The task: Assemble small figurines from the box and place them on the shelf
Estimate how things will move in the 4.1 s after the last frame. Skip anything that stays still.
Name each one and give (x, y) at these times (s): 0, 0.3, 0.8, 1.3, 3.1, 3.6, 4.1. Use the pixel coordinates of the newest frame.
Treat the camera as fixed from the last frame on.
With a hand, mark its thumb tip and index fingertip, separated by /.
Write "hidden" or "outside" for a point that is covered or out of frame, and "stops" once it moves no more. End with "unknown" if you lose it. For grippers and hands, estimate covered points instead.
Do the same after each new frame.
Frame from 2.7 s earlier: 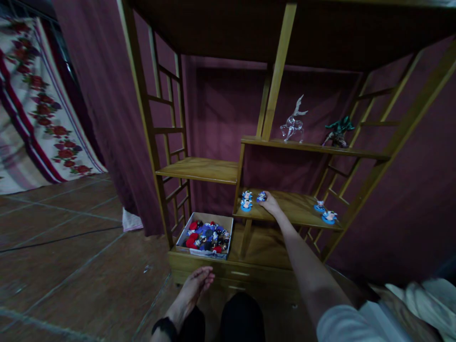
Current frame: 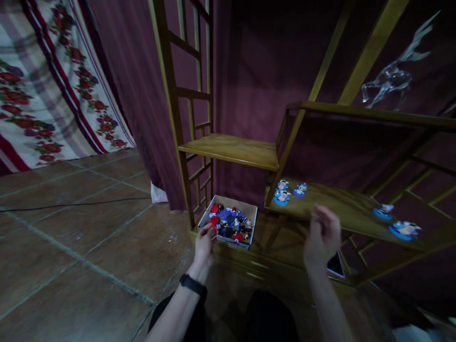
left hand: (216, 232)/(212, 227) (213, 221)/(209, 217) (208, 217)/(205, 213) (206, 214)/(205, 210) (213, 214)/(213, 210) unknown
right hand: (312, 219)/(312, 207) (241, 233)/(236, 226) (229, 221)/(227, 214) (243, 226)/(239, 225) (243, 215)/(243, 215) (249, 214)/(248, 213) (247, 213)/(246, 212)

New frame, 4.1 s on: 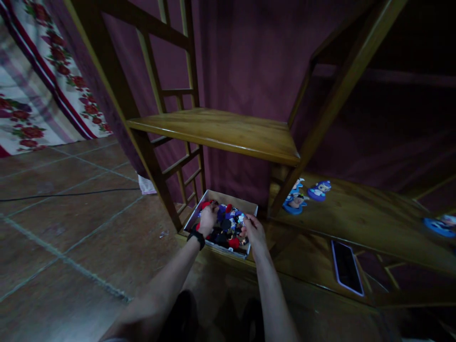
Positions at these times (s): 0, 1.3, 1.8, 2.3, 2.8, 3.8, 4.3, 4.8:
small white and purple figurine: (242, 219) (228, 220) (227, 220) (229, 219) (226, 222) (224, 225) (226, 220) (227, 221)
right hand: (245, 217)/(243, 215) (226, 222)/(228, 216) (227, 225)/(226, 217) (228, 223)/(228, 217) (227, 226)/(225, 218) stops

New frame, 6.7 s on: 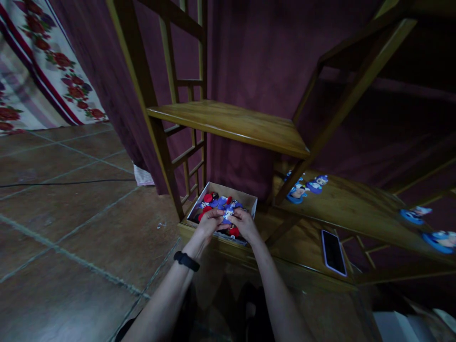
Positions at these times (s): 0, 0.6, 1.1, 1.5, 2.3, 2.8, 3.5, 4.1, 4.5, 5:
small white and purple figurine: (228, 213) (228, 209) (229, 209) (231, 209) (234, 206) (235, 207) (232, 207) (236, 207) stops
round purple figurine base: (227, 220) (228, 216) (229, 217) (229, 211) (231, 208) (232, 210) (231, 214) (234, 215) stops
left hand: (226, 218)/(224, 213) (225, 214)/(224, 211) (226, 214)/(224, 211) (226, 209)/(223, 205) (232, 210)/(229, 205) (234, 211)/(232, 206) (228, 209)/(229, 208) (232, 214)/(232, 211) (230, 212)/(232, 209) (234, 216)/(232, 208)
right hand: (228, 217)/(226, 215) (233, 213)/(232, 213) (233, 214)/(233, 214) (235, 211)/(234, 207) (233, 209)/(235, 209) (234, 210)/(237, 209) (236, 211)/(235, 209) (239, 212)/(239, 213) stops

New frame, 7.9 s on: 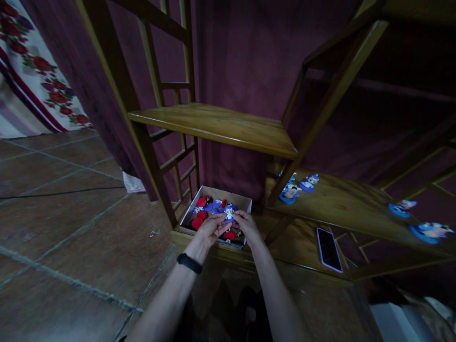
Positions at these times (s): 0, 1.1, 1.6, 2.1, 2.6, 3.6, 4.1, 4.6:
round purple figurine base: (229, 219) (230, 216) (232, 215) (228, 210) (232, 209) (226, 216) (229, 218) (230, 217)
left hand: (226, 217)/(225, 215) (228, 219)/(228, 220) (231, 215)/(229, 211) (228, 214)/(224, 205) (230, 213)/(228, 203) (225, 212)/(224, 211) stops
right hand: (233, 215)/(232, 215) (233, 217)/(230, 218) (236, 212)/(232, 211) (230, 216)/(230, 203) (233, 214)/(232, 202) (233, 212)/(232, 211) (234, 214)/(234, 215) (235, 214)/(235, 215)

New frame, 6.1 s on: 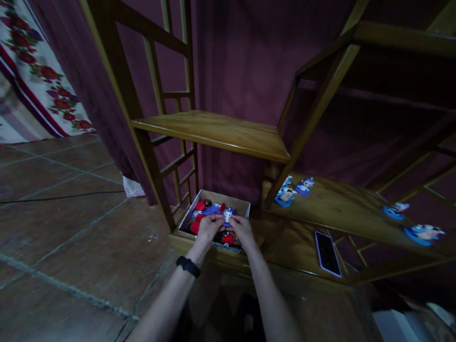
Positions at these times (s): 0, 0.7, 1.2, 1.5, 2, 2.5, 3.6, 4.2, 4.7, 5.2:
small white and purple figurine: (228, 215) (226, 270) (224, 302) (227, 306) (226, 302) (226, 311) (226, 304) (226, 310) (226, 304) (225, 304)
round purple figurine base: (227, 223) (225, 283) (224, 318) (226, 320) (225, 319) (224, 329) (227, 321) (224, 328) (226, 321) (226, 318)
left hand: (227, 220)/(225, 218) (227, 282)/(224, 277) (226, 315)/(224, 309) (228, 316)/(225, 311) (228, 316)/(225, 315) (230, 327)/(226, 319) (228, 308)/(225, 311) (231, 324)/(224, 312) (229, 313)/(225, 309) (229, 312)/(225, 311)
right hand: (228, 219)/(225, 220) (226, 275)/(226, 276) (224, 308)/(224, 303) (226, 309)/(226, 307) (226, 303)/(226, 305) (221, 317)/(225, 316) (225, 309)/(225, 315) (221, 321)/(224, 317) (223, 313)/(225, 315) (225, 306)/(225, 312)

